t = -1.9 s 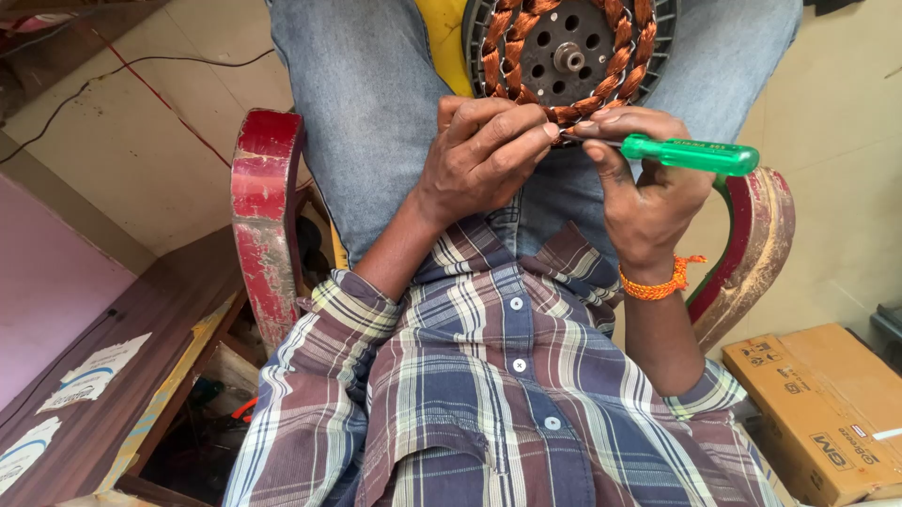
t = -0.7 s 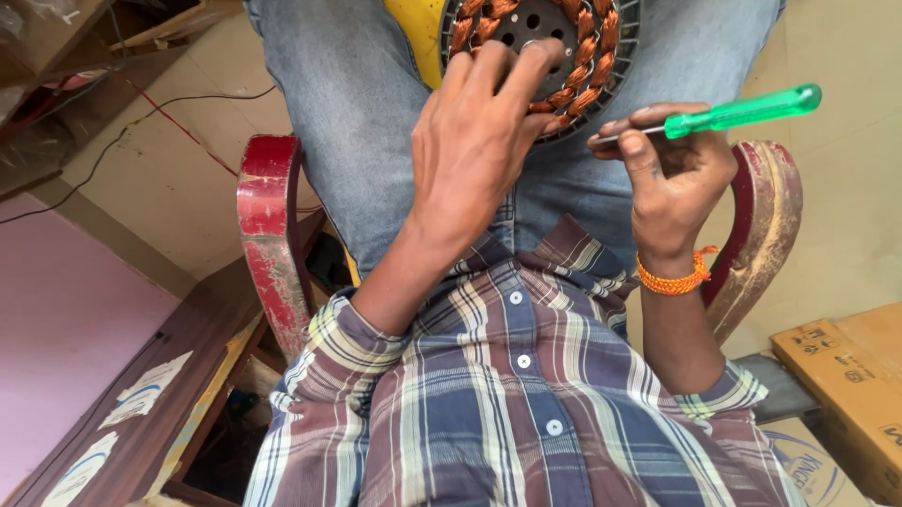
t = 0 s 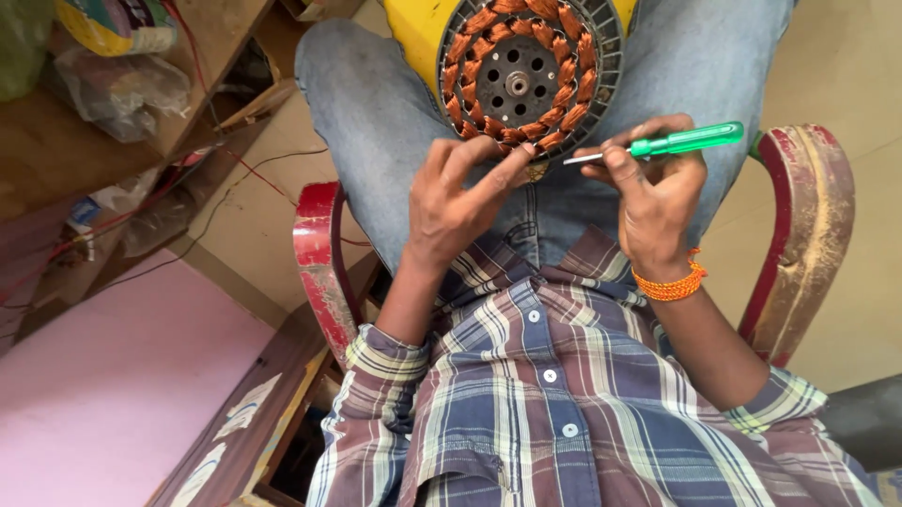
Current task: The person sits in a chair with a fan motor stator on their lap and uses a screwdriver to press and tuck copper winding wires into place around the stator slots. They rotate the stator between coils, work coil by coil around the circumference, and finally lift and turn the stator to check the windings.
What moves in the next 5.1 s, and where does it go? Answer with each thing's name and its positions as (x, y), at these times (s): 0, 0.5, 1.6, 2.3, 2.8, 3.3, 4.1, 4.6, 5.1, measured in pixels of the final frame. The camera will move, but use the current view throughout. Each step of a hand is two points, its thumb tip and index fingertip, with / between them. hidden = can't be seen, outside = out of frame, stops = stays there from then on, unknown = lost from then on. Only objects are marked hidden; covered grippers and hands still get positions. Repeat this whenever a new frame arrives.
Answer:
green-handled screwdriver: (654, 146) (651, 149) (651, 146) (665, 155) (659, 170) (673, 160) (661, 159) (665, 149) (659, 151)
copper-wound fan stator with shaft: (517, 82) (522, 89) (522, 94) (526, 98) (531, 98) (531, 83) (521, 81) stops
left hand: (517, 176)/(530, 148) (533, 188)/(518, 151) (522, 180)/(516, 163) (517, 190)/(543, 171) (511, 182)/(547, 170) (518, 183)/(532, 167) (535, 173)/(531, 150) (529, 171)/(541, 147) (513, 168)/(524, 142)
right hand: (612, 148)/(641, 128) (609, 156)/(635, 135) (611, 152)/(627, 137) (619, 157)/(640, 149) (598, 177)/(637, 147) (614, 165)/(647, 146) (605, 168)/(634, 146) (609, 157)/(635, 141) (605, 157)/(630, 144)

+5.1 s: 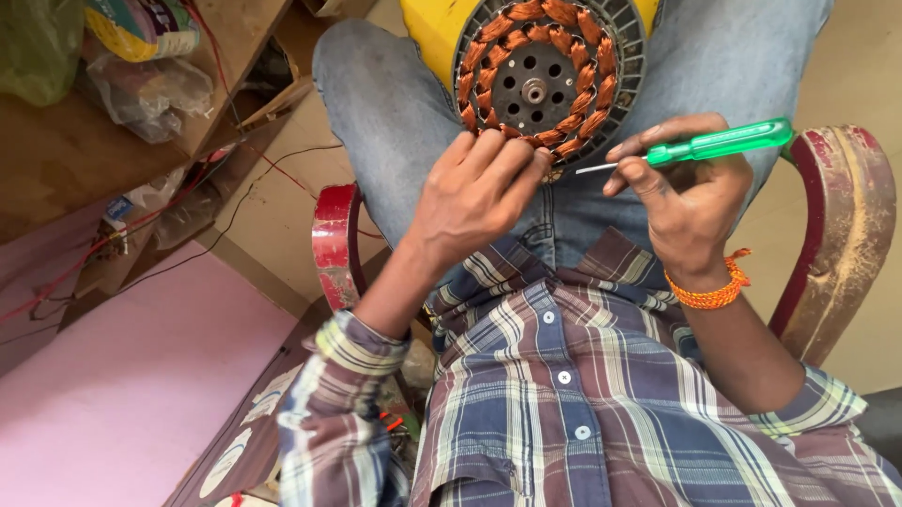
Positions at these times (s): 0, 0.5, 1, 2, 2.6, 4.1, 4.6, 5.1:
green-handled screwdriver: (684, 152) (688, 152) (665, 157) (742, 145) (678, 135) (670, 140) (658, 176) (664, 160)
copper-wound fan stator with shaft: (536, 85) (533, 85) (550, 80) (559, 77) (542, 81) stops
left hand: (529, 169)/(541, 143) (515, 173)/(545, 141) (544, 193)/(549, 31) (580, 166)/(584, 149) (572, 166)/(576, 139) (565, 168)/(570, 138) stops
right hand: (626, 158)/(652, 145) (632, 167)/(691, 114) (677, 164)/(659, 128) (719, 148)/(750, 112) (668, 133)/(700, 97) (661, 137)/(693, 112) (638, 177)/(682, 163) (647, 154)/(683, 145)

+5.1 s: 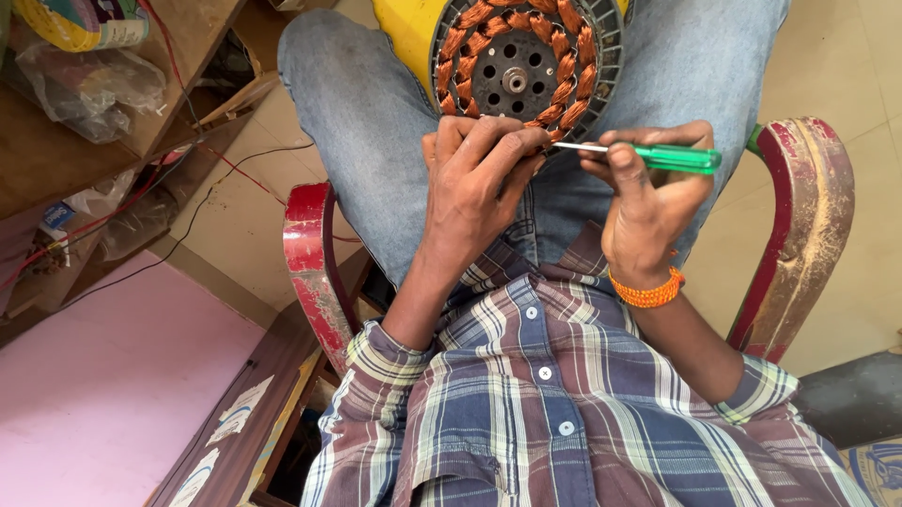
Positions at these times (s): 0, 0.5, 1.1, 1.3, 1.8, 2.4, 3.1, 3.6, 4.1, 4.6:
green-handled screwdriver: (637, 154) (625, 190) (680, 141) (702, 126) (669, 142) (663, 108) (719, 116) (686, 120) (682, 116) (664, 121)
copper-wound fan stator with shaft: (514, 75) (517, 75) (524, 73) (523, 75) (525, 74) (533, 70) (518, 79) (505, 88) (503, 87) (495, 83)
left hand: (542, 160)/(544, 132) (544, 159)/(545, 133) (534, 166)/(534, 142) (472, 147)/(464, 129) (520, 149)/(523, 130) (524, 139)/(526, 122) (559, 129)/(551, 96) (537, 114)/(531, 86) (552, 124)/(552, 94) (528, 121)/(522, 83)
right hand: (622, 148)/(654, 139) (596, 170)/(631, 162) (687, 125)/(703, 115) (711, 119)/(721, 114) (640, 138)/(682, 117) (636, 97)/(677, 87) (719, 106)/(725, 99) (685, 107)/(687, 105) (680, 104)/(682, 101) (659, 107)/(667, 99)

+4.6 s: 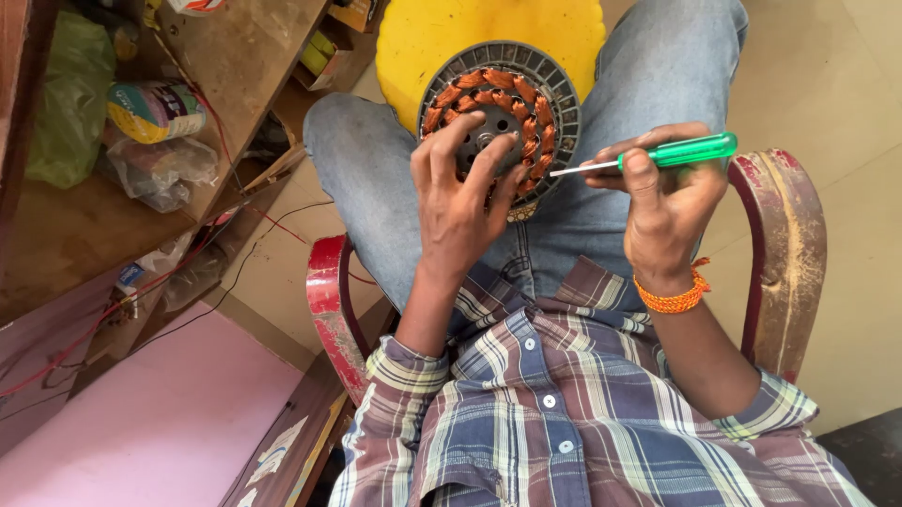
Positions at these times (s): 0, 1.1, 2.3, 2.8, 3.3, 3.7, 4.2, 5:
green-handled screwdriver: (644, 159) (650, 143) (629, 154) (632, 187) (587, 143) (589, 137) (582, 118) (630, 64)
copper-wound fan stator with shaft: (488, 138) (505, 135) (507, 134) (508, 124) (508, 126) (513, 127) (518, 122) (502, 133)
left hand: (521, 168)/(511, 136) (483, 128)/(458, 105) (551, 108)/(537, 37) (508, 58)/outside (428, 60)/(434, 51) (444, 64)/(445, 57) (447, 68)/(448, 61) (508, 98)/(509, 55)
right hand: (636, 148)/(646, 139) (653, 135)/(660, 121) (603, 152)/(634, 140) (599, 181)/(651, 183) (557, 139)/(579, 139) (559, 134)/(579, 132) (555, 121)/(557, 115) (642, 42)/(621, 42)

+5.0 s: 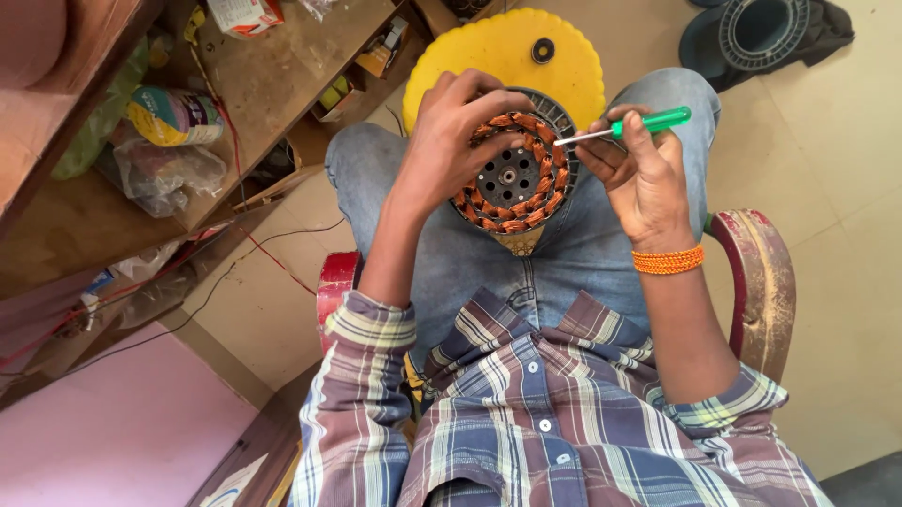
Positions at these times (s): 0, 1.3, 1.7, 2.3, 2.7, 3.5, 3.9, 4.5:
green-handled screwdriver: (623, 128) (599, 192) (607, 206) (623, 197) (640, 200) (613, 184) (608, 184) (675, 151)
copper-wound fan stator with shaft: (509, 173) (493, 170) (513, 164) (529, 163) stops
left hand: (518, 144)/(522, 107) (518, 96)/(508, 93) (526, 71)/(513, 83) (535, 56)/(522, 79) (533, 53)/(516, 86) (522, 50)/(522, 79) stops
right hand: (635, 110)/(615, 109) (570, 196)/(580, 170) (585, 205)/(610, 156) (613, 241)/(634, 172) (627, 222)/(662, 194) (600, 210)/(613, 185) (591, 197)/(601, 181) (658, 174)/(666, 162)

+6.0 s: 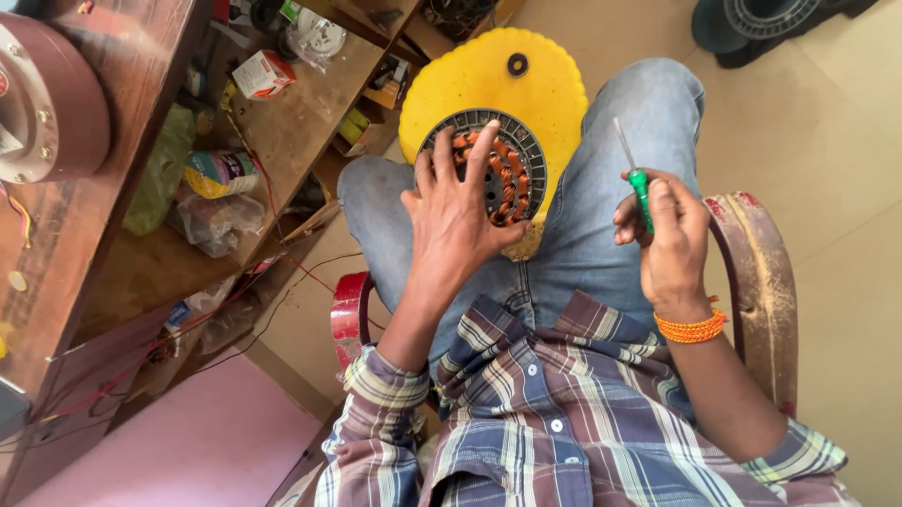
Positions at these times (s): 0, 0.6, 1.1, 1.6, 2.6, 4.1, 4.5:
green-handled screwdriver: (637, 179) (693, 145) outside hidden hidden hidden hidden
copper-wound fan stator with shaft: (478, 180) (469, 207) (494, 216) (504, 205) (542, 224) (511, 152) (509, 166)
left hand: (524, 232)/(493, 122) (380, 235)/(455, 162) (413, 237)/(493, 157) (438, 232)/(511, 157) (444, 223)/(566, 169) (406, 295)/(479, 252) (405, 282)/(482, 243)
right hand: (660, 181)/(629, 181) (712, 146)/(690, 146) outside outside (627, 104)/(637, 103) (537, 155)/(521, 145) (538, 171)/(520, 157)

